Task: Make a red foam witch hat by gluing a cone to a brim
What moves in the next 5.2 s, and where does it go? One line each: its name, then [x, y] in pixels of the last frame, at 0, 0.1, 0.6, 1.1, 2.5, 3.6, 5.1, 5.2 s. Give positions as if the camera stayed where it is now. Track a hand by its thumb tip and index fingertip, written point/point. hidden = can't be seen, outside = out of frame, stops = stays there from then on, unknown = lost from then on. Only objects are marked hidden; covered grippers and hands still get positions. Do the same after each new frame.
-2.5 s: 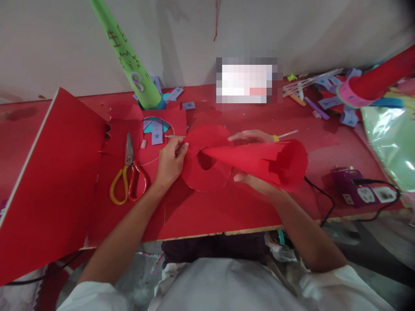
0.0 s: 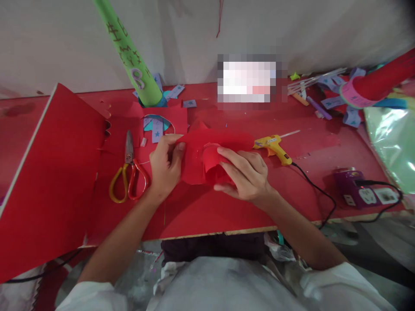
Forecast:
red foam cone: [213, 162] [212, 161] [213, 159] [214, 160] [217, 159] [219, 159] [223, 158] [225, 158]
red foam brim ring: [211, 154] [211, 154] [213, 156] [214, 156] [218, 152] [220, 153] [225, 151] [226, 152]
left hand: [181, 143]/[183, 141] [182, 143]/[184, 142] [182, 145]/[185, 143] [184, 147]/[187, 144] [215, 161]/[185, 112] [187, 163]/[178, 117] [222, 151]/[223, 93] [220, 149]/[222, 91]
right hand: [212, 191]/[211, 168] [215, 190]/[211, 166] [220, 169]/[241, 151] [228, 157]/[234, 143] [233, 151]/[238, 159] [236, 150]/[244, 161] [238, 149]/[244, 158] [238, 149]/[244, 156]

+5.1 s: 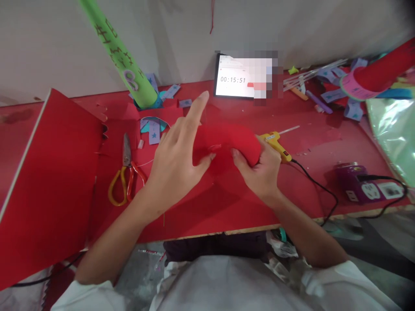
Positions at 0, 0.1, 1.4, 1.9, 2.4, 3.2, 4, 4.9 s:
red foam cone: [219, 159] [220, 159] [219, 158] [217, 156] [216, 143] [194, 126] [201, 126] [203, 126]
red foam brim ring: [220, 151] [222, 152] [221, 150] [219, 149] [217, 134] [195, 113] [199, 118] [201, 118]
left hand: [218, 152]/[214, 93] [215, 150]/[213, 90] [214, 147]/[216, 95] [211, 141]/[209, 96] [201, 115]/[198, 55] [184, 109]/[163, 17] [190, 111]/[179, 45] [188, 114]/[180, 52]
right hand: [235, 149]/[241, 157] [235, 148]/[240, 156] [234, 149]/[241, 157] [231, 150]/[238, 156] [232, 138]/[237, 142] [205, 104]/[215, 108] [209, 102]/[211, 104] [208, 101]/[213, 105]

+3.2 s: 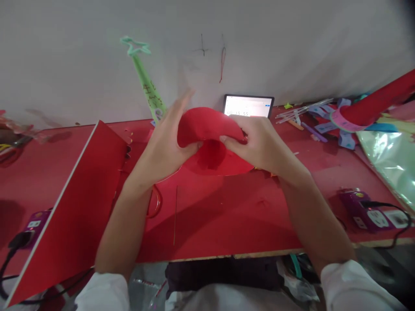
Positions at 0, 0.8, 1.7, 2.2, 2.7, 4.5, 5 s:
red foam cone: [211, 154] [217, 154] [218, 153] [215, 156] [218, 156] [218, 156] [219, 148]
left hand: [205, 142]/[198, 89] [210, 143]/[204, 101] [206, 144]/[204, 103] [208, 147]/[210, 94] [212, 139]/[196, 90] [181, 109]/[185, 101] [192, 122]/[188, 97]
right hand: [220, 138]/[228, 141] [223, 136]/[224, 137] [222, 135]/[226, 139] [224, 142]/[226, 146] [222, 139]/[223, 141] [221, 134]/[234, 140] [225, 123]/[241, 133]

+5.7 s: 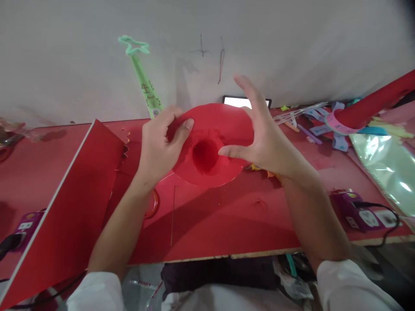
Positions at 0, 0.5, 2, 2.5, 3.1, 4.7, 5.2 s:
red foam cone: [206, 155] [208, 158] [203, 155] [201, 148] [207, 143] [207, 144] [210, 141]
red foam brim ring: [209, 147] [210, 156] [208, 150] [206, 140] [211, 134] [212, 134] [215, 131]
left hand: [190, 119]/[187, 127] [197, 127]/[195, 128] [193, 122]/[191, 127] [185, 113]/[178, 124] [178, 107]/[176, 103] [201, 133]/[190, 95] [184, 113]/[182, 93]
right hand: [214, 152]/[229, 76] [215, 146]/[220, 91] [212, 149]/[214, 100] [210, 141]/[214, 97] [219, 133]/[220, 116] [219, 136]/[223, 125] [223, 133]/[227, 121]

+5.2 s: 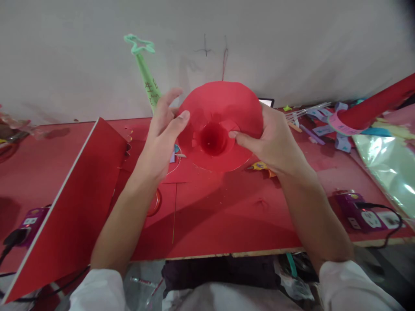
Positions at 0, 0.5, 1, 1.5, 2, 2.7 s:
red foam cone: [213, 139] [215, 138] [216, 138] [215, 137] [217, 131] [218, 131]
red foam brim ring: [219, 130] [220, 126] [221, 127] [221, 127] [223, 121] [223, 122]
left hand: [188, 111]/[187, 91] [211, 134]/[194, 93] [209, 135]/[194, 94] [208, 135]/[193, 94] [211, 133]/[194, 86] [208, 134]/[200, 93]
right hand: [226, 131]/[230, 119] [228, 129]/[230, 115] [228, 129]/[231, 116] [228, 130]/[230, 114] [231, 124]/[236, 107] [231, 125]/[237, 107]

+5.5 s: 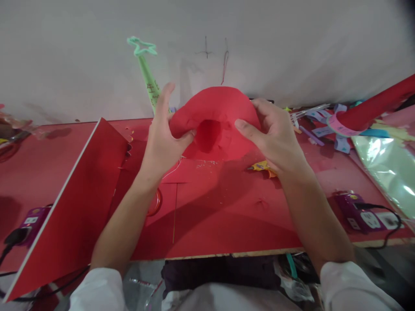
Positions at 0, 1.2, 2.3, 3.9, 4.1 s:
red foam cone: [209, 136] [218, 163] [216, 169] [218, 162] [218, 163]
red foam brim ring: [215, 127] [222, 164] [225, 171] stops
right hand: [232, 120]/[234, 118] [225, 142]/[230, 150] [226, 150]/[226, 156] [223, 143]/[226, 148] [225, 137]/[223, 143]

